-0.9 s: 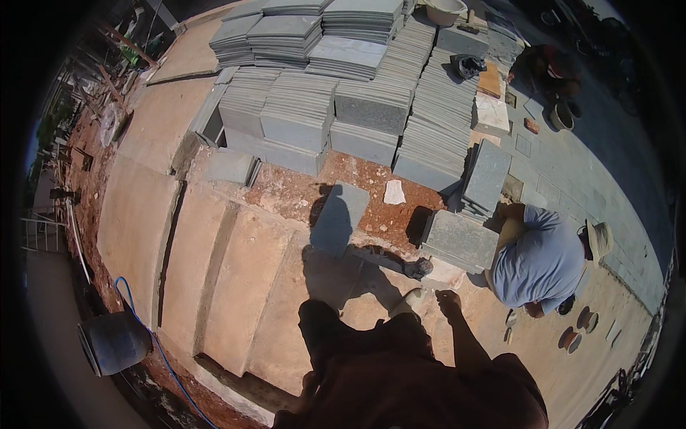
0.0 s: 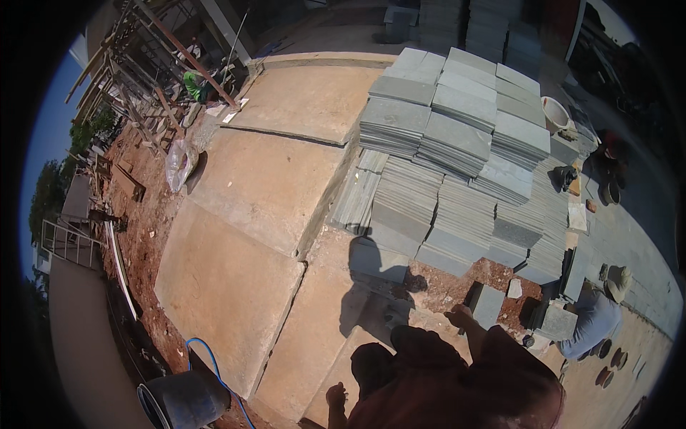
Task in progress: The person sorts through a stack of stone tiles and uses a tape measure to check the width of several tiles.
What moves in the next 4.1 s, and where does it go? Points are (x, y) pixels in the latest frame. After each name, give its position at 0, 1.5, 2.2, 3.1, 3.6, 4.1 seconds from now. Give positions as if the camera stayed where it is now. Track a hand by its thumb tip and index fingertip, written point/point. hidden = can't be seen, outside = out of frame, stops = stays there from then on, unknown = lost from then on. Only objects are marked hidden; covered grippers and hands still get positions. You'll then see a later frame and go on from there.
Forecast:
left hand: (345, 378)/(348, 382) (244, 120)/(243, 129) (340, 3)/(340, 6) outside (548, 26)/(549, 28) (572, 51)/(571, 52)
right hand: (447, 313)/(456, 311) (329, 118)/(337, 132) (350, 71)/(347, 82) (473, 12)/(469, 16) (563, 65)/(560, 67) (587, 111)/(585, 114)

